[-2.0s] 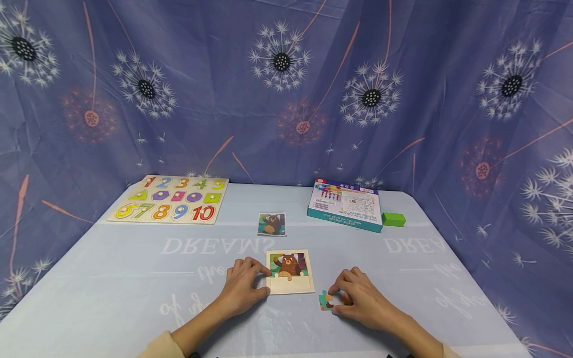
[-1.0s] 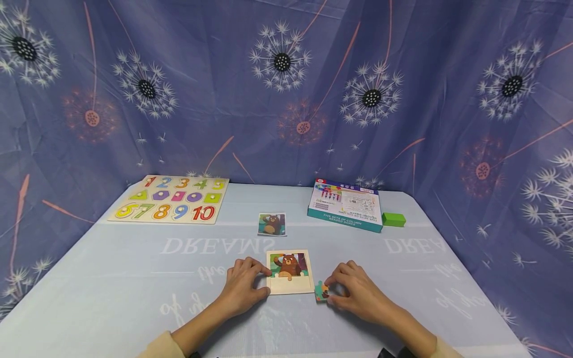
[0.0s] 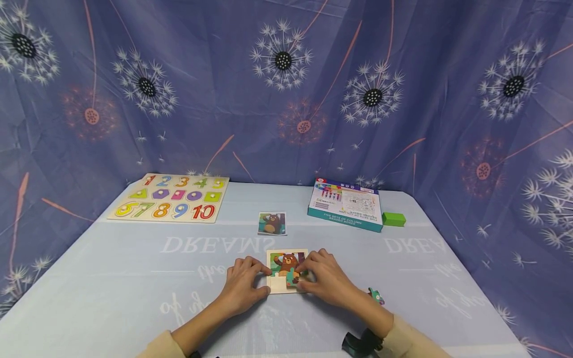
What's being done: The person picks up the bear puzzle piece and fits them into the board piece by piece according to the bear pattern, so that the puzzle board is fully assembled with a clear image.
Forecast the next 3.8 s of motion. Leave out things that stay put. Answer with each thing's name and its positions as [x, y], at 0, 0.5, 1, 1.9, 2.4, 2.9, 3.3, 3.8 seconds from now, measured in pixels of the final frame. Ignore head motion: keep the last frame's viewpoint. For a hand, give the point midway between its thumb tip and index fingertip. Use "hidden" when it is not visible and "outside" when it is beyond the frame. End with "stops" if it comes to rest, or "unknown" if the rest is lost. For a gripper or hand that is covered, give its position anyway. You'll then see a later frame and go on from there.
teal puzzle piece with bear's leg: [293, 278] [281, 280] [278, 280] stops
right hand: [297, 284] [286, 285] [281, 286] [281, 287] [281, 287] [280, 288] [281, 288] [292, 283]

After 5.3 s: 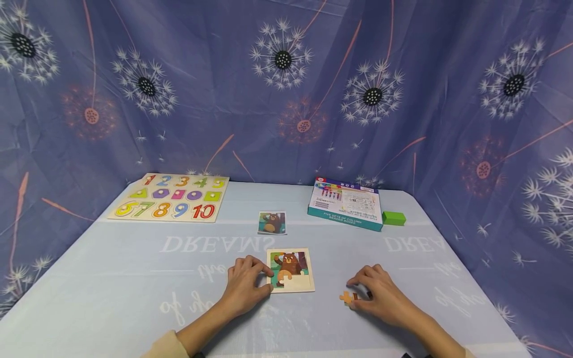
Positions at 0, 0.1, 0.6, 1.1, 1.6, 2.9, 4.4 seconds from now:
orange and brown bear belly puzzle piece: [349, 297] [349, 297] [351, 298] [351, 298] [350, 297] [305, 280] [290, 279]
right hand: [350, 300] [351, 301] [356, 304] [357, 304] [357, 303] [311, 285] [294, 285]

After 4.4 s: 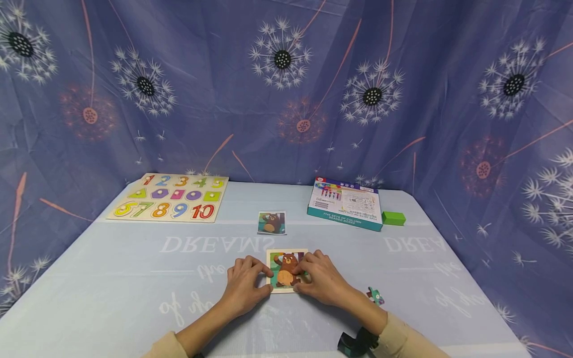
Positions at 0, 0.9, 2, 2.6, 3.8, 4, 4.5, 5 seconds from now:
left hand: [271, 286] [284, 285] stops
right hand: [294, 286] [294, 285] [294, 284] [294, 286] [336, 285] [345, 286] [364, 290] [374, 299]

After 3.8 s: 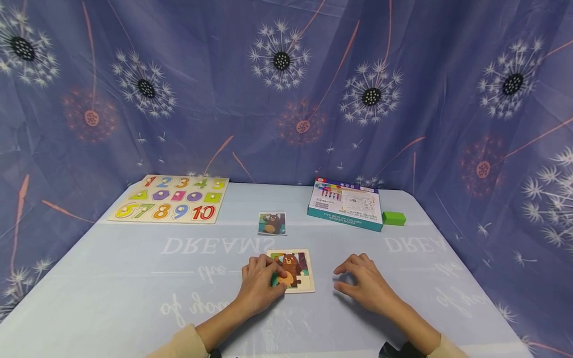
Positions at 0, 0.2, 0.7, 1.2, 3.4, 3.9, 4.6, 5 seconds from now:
teal puzzle piece with white spot: [375, 295] [375, 295] [375, 295] [376, 294] [354, 286] [332, 277] [308, 278] [305, 280]
right hand: [336, 285] [346, 287] [365, 291] [374, 299] [359, 293] [337, 284] [314, 283] [309, 284]

